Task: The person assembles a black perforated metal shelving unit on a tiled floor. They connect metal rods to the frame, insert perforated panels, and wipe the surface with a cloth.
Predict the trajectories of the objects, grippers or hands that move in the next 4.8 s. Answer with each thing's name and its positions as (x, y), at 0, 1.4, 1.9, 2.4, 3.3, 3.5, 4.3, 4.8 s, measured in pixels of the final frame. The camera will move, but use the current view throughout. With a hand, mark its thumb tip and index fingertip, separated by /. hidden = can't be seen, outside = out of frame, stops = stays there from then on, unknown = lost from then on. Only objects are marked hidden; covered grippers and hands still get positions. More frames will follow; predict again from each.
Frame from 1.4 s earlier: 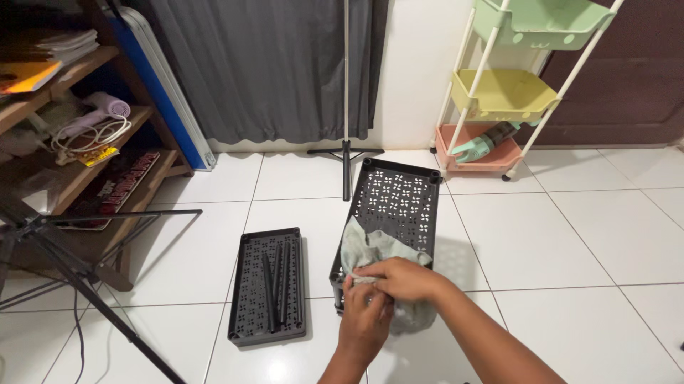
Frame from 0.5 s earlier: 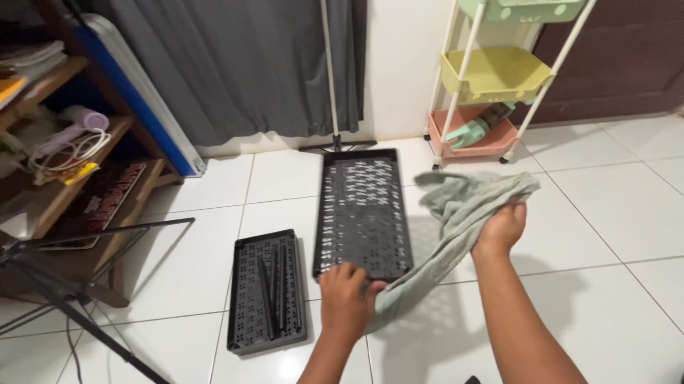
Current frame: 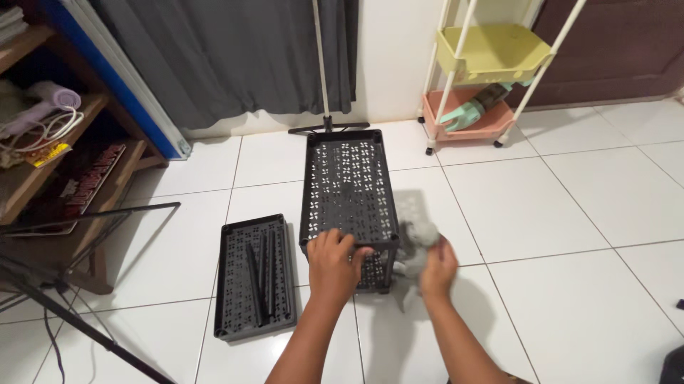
grey-green cleaning cloth: (415, 256) (469, 298) (394, 267) (282, 275) (428, 255) (439, 261) (442, 278) (428, 298)
black two-tier wheeled shelf cart: (348, 205) (334, 186) (330, 171) (329, 165) (333, 175) (332, 183) (358, 202) (358, 202)
stack of black perforated trays with rods: (255, 276) (255, 276) (255, 276) (241, 267) (239, 274) stops
left hand: (369, 249)/(353, 247) (357, 228)/(341, 226) (352, 209)/(338, 206) (352, 207)/(337, 201) (354, 228)/(340, 222) (355, 248)/(341, 241) (430, 287)/(413, 257) (412, 299)/(396, 274)
right hand: (432, 243)/(431, 230) (465, 313)/(470, 307) (387, 307)/(395, 283) (283, 311)/(288, 288) (435, 282)/(433, 265) (442, 270)/(444, 260) (457, 257)/(428, 251) (427, 267)/(432, 263)

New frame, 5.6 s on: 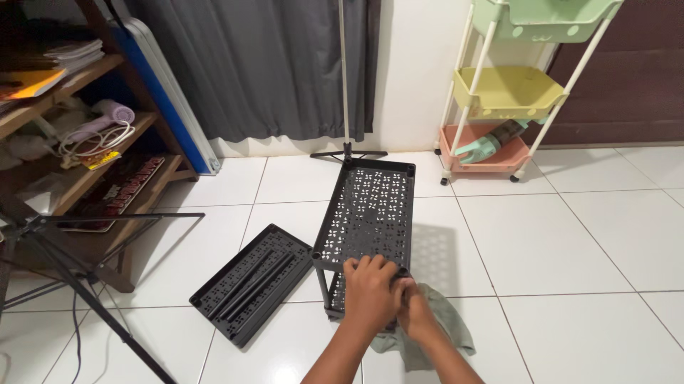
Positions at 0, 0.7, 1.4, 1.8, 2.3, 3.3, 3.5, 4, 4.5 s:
black two-tier wheeled shelf cart: (369, 226) (359, 228) (387, 238) (392, 258) (388, 260) (387, 258) (389, 257) (384, 249) (389, 252)
left hand: (403, 280)/(395, 274) (405, 277)/(387, 283) (354, 308)/(346, 297) (350, 316)/(349, 315) (364, 318)/(363, 317) (357, 314)/(359, 317) (358, 314)/(358, 320) (357, 321)/(351, 324) (353, 310)/(345, 319)
right hand: (399, 285)/(391, 290) (396, 283)/(391, 286) (373, 305)/(369, 297) (370, 314)/(366, 308) (376, 323)/(378, 320) (374, 324)/(379, 315) (370, 319)/(372, 309) (371, 296)/(367, 284) (369, 335)/(372, 327)

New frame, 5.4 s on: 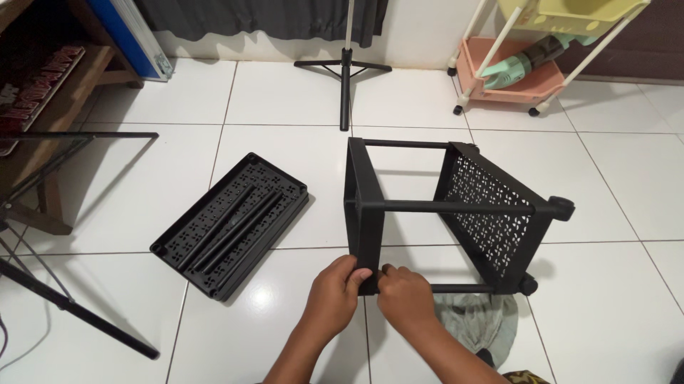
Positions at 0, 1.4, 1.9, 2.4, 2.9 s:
black two-tier wheeled shelf cart: (433, 213) (433, 211) (428, 203) (423, 208) (416, 209)
left hand: (368, 270)/(355, 278) (364, 281)/(358, 275) (358, 271)/(346, 263) (362, 284)/(352, 272) (361, 266)/(350, 257)
right hand: (387, 284)/(383, 280) (369, 284)/(382, 286) (372, 283)/(376, 272) (395, 251)/(399, 224) (384, 274)/(375, 261)

